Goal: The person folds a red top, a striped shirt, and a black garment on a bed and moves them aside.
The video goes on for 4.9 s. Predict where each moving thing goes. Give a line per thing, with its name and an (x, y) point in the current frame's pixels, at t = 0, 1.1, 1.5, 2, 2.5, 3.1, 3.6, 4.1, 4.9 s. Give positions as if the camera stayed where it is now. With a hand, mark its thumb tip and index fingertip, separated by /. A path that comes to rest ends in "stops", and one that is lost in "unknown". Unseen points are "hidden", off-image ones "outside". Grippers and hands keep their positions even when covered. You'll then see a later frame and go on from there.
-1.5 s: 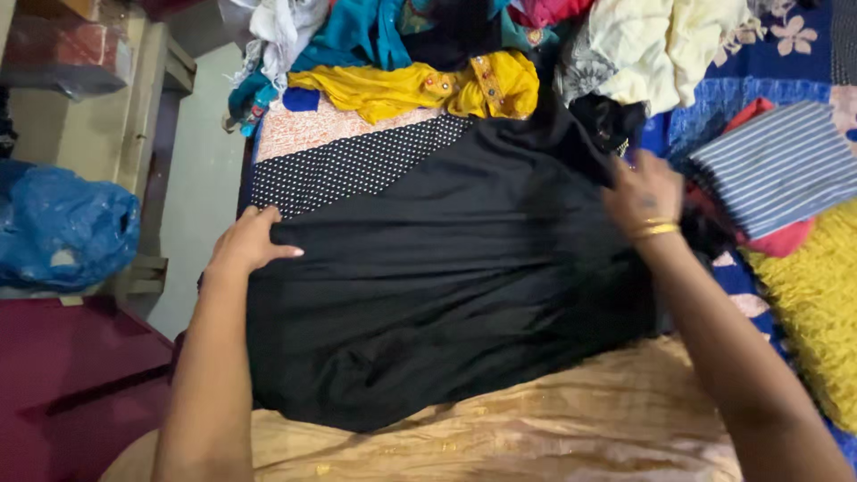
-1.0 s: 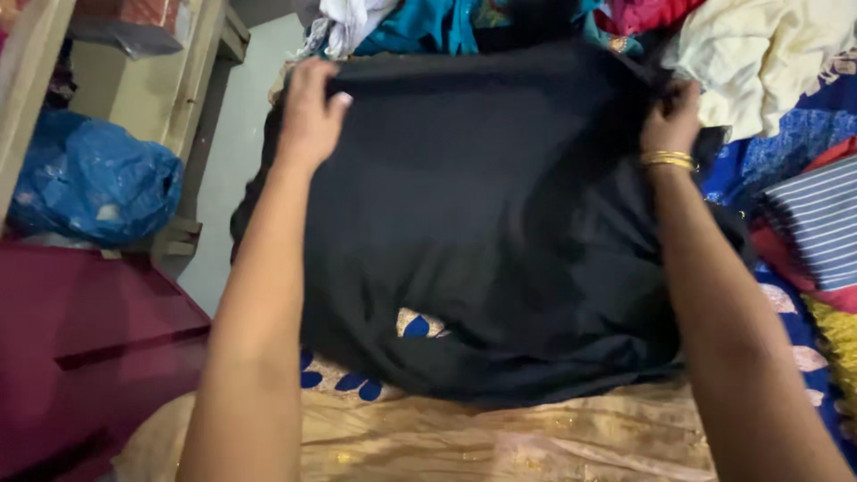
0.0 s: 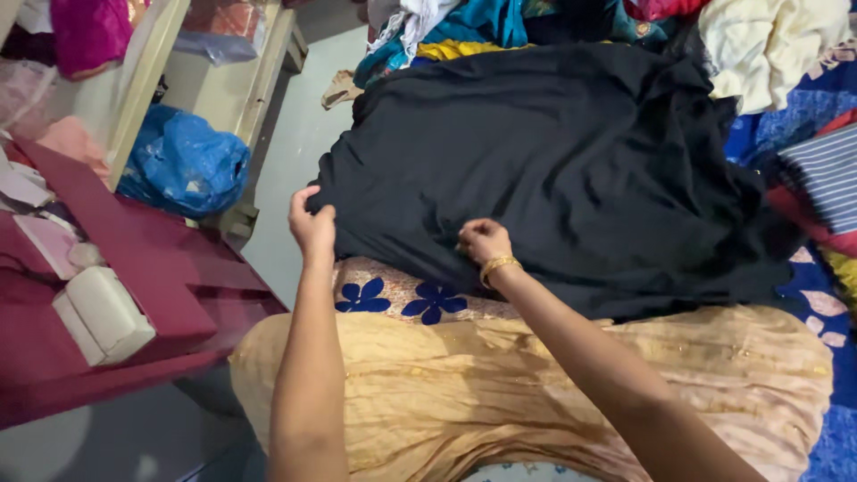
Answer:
black garment: (536, 181) (543, 214) (526, 213) (502, 209) (498, 206) (494, 201) stops
left hand: (328, 211)/(317, 190) (429, 241)/(453, 224) (341, 175)/(324, 169) (294, 218)/(283, 215) (305, 237)/(297, 232) (286, 240)/(281, 239) (284, 244)/(281, 237) (285, 242)/(281, 228) (289, 241)/(280, 226)
right hand: (462, 232)/(467, 227) (486, 257)/(489, 246) (522, 294)/(539, 262) (622, 263)/(631, 255) (569, 251)/(566, 229) (612, 245)/(631, 248) (574, 280)/(572, 267) (601, 251)/(608, 237) (573, 261)/(562, 252)

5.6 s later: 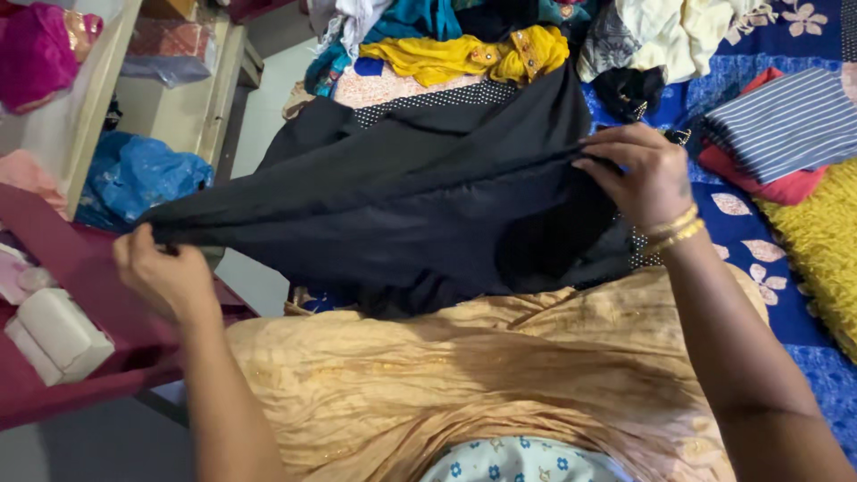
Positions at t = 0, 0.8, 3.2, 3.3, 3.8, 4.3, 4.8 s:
black garment: (415, 201) (245, 140) (479, 8) (488, 47) (452, 189) (419, 195) (405, 23)
left hand: (177, 236)/(156, 225) outside (195, 19)/outside (221, 86)/(202, 34) (234, 270)/(235, 244) (245, 263)/(239, 252) (208, 102)/(209, 77)
right hand: (583, 163)/(592, 148) (448, 42)/(436, 34) outside outside (627, 223)/(617, 189) (520, 221)/(526, 214) outside

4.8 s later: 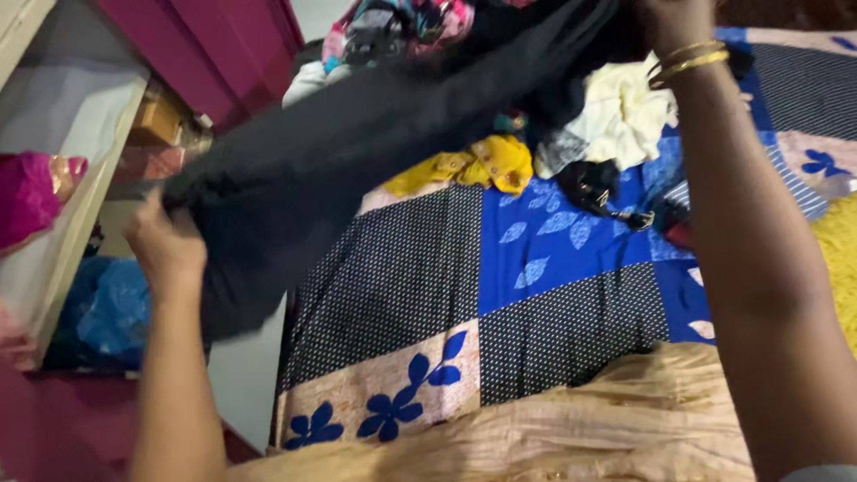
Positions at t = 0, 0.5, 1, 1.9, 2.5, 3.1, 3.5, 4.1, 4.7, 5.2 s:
black garment: (368, 134) (447, 220) (444, 268) (436, 266) (446, 263) (440, 283) (439, 300) (452, 307) (446, 299) (452, 299)
left hand: (178, 218)/(180, 194) (240, 340)/(240, 323) (232, 392)/(213, 392) (414, 322)/(403, 282) (415, 319)/(404, 281) (410, 322)/(399, 284) (397, 306)/(385, 283) (350, 286)/(347, 261) (254, 350)/(246, 341) (252, 315)/(268, 327)
right hand: (622, 45)/(627, 32) (647, 310)/(634, 288) (625, 334)/(617, 310) (496, 272)/(501, 238) (417, 229)/(404, 186) (524, 234)/(509, 211) (607, 298)/(599, 289) (523, 302)/(510, 269) (523, 306)/(529, 287) (340, 363)/(313, 337)

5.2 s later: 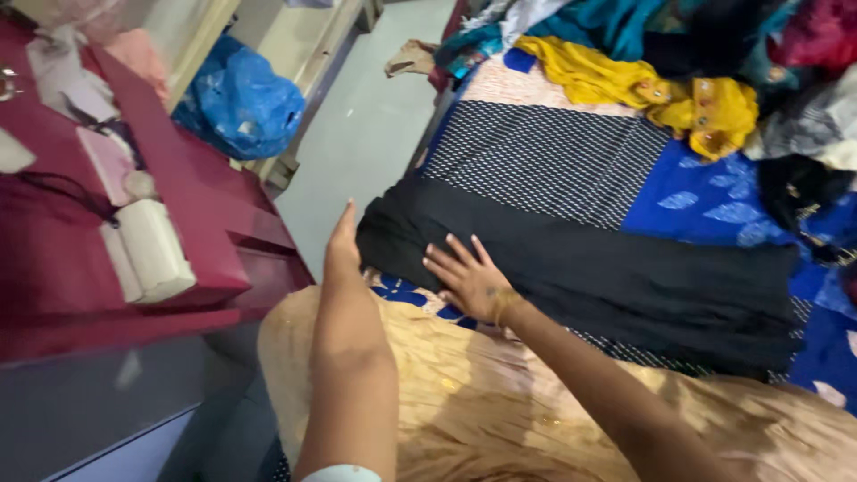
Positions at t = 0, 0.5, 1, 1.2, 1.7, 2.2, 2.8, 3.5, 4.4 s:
black garment: (569, 274) (570, 278) (541, 263) (592, 273) (600, 277) (614, 290) (614, 282) (614, 290) (581, 283)
left hand: (354, 202)/(360, 219) (366, 201)/(379, 203) (378, 126)/(313, 99) (486, 193)/(465, 152) (573, 328)/(589, 313) (552, 264)/(547, 227) (545, 260)/(531, 219) (553, 268)/(540, 222) (465, 236)/(441, 207)
right hand: (444, 292)/(428, 256) (455, 312)/(436, 281) (451, 289)/(437, 271) (564, 229)/(509, 225) (715, 256)/(656, 260) (723, 313)/(734, 291) (782, 258)/(775, 271) (656, 286)/(689, 248) (662, 276)/(706, 257)

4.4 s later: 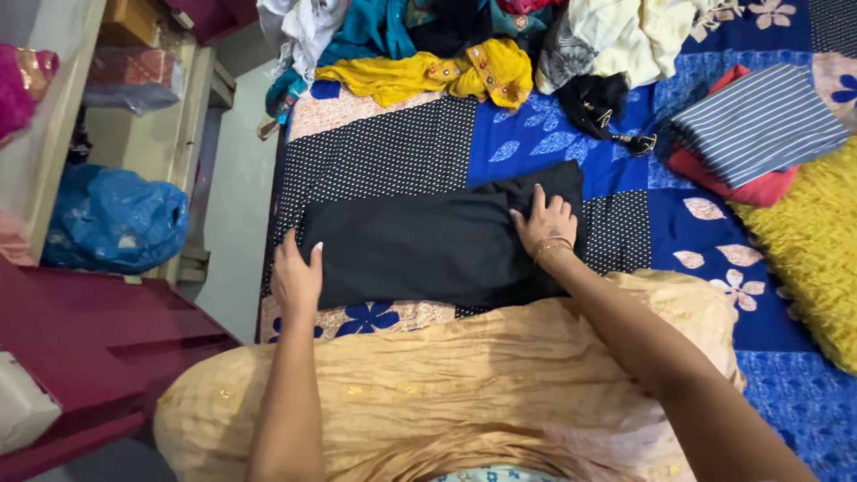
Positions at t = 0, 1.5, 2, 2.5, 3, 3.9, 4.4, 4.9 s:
black garment: (442, 248) (441, 252) (446, 247) (386, 247) (386, 252) (380, 257) (374, 257) (370, 270)
left hand: (320, 246)/(290, 228) (380, 260)/(349, 222) (335, 251)/(321, 242) (296, 235)/(322, 240) (346, 259)/(320, 237) (437, 281)/(387, 218) (405, 259)/(363, 218) (348, 251)/(286, 238)
right hand: (513, 215)/(542, 185) (532, 221)/(584, 200) (535, 205)/(530, 195) (329, 260)/(336, 212) (437, 215)/(439, 201) (448, 202)/(448, 203) (400, 235)/(390, 215) (420, 250)/(435, 226)

